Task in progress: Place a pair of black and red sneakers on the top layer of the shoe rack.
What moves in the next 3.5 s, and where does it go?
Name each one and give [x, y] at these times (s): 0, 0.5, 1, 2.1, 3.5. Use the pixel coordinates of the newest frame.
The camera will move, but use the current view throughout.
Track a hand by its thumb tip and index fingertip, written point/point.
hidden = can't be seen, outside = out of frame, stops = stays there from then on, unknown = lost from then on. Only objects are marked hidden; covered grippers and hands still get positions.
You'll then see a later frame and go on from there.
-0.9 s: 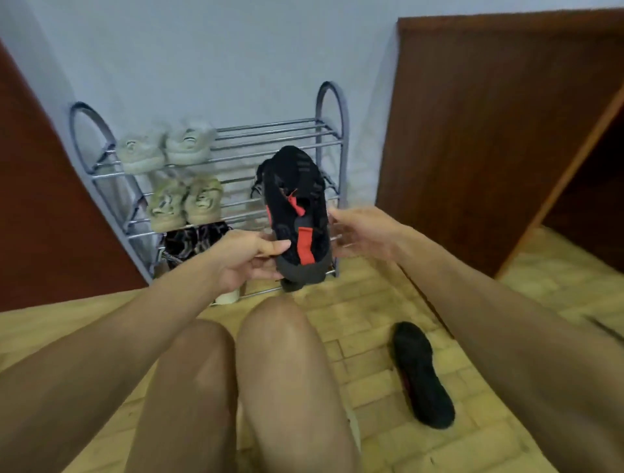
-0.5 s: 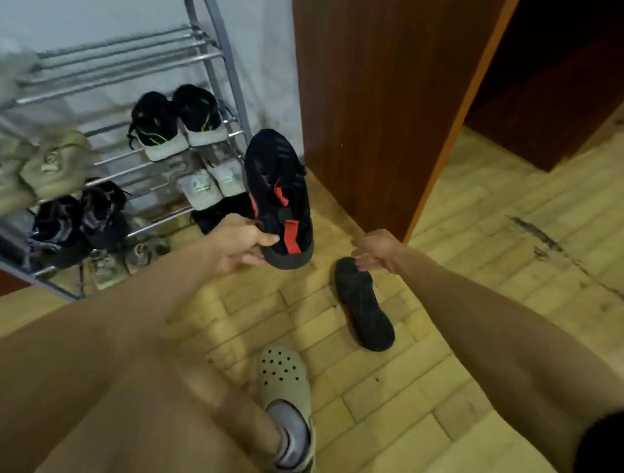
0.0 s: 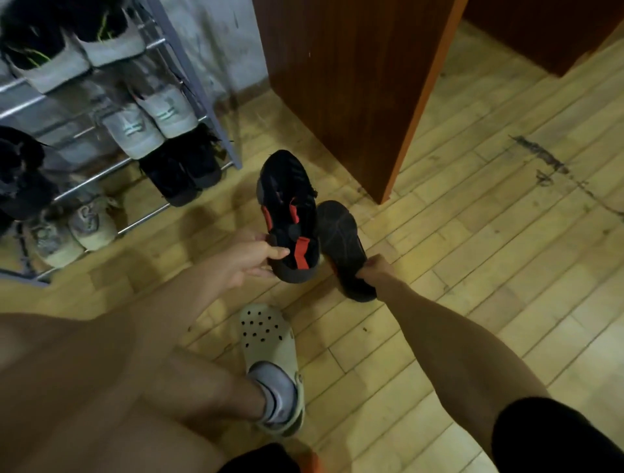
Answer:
black and red sneaker: [290, 216] [274, 227] [248, 260] outside outside
black and red sneaker: [344, 250] [326, 268] [321, 276] outside outside
left hand: [291, 255]/[286, 243] [283, 264]/[276, 253] [256, 283]/[253, 277] outside/[5, 45] outside
right hand: [359, 275]/[367, 266] [339, 296]/[334, 275] [352, 288]/[357, 295] [230, 44]/[254, 51] outside

